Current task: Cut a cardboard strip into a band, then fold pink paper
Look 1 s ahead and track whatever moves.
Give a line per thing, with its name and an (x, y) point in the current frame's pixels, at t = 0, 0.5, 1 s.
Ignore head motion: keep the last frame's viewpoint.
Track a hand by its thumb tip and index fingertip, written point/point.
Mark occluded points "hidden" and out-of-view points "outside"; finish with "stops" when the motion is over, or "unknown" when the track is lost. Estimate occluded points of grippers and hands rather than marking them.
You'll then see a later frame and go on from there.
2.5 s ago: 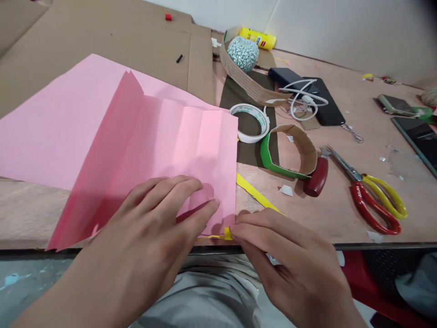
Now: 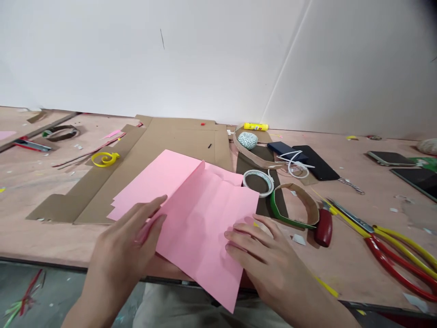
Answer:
creased pink paper sheet: (203, 228) (197, 228) (191, 224)
left hand: (161, 217)/(166, 200) (164, 210)/(165, 194) (172, 276)/(205, 267)
right hand: (249, 249)/(226, 251) (246, 250)/(220, 249) (249, 221)/(237, 226)

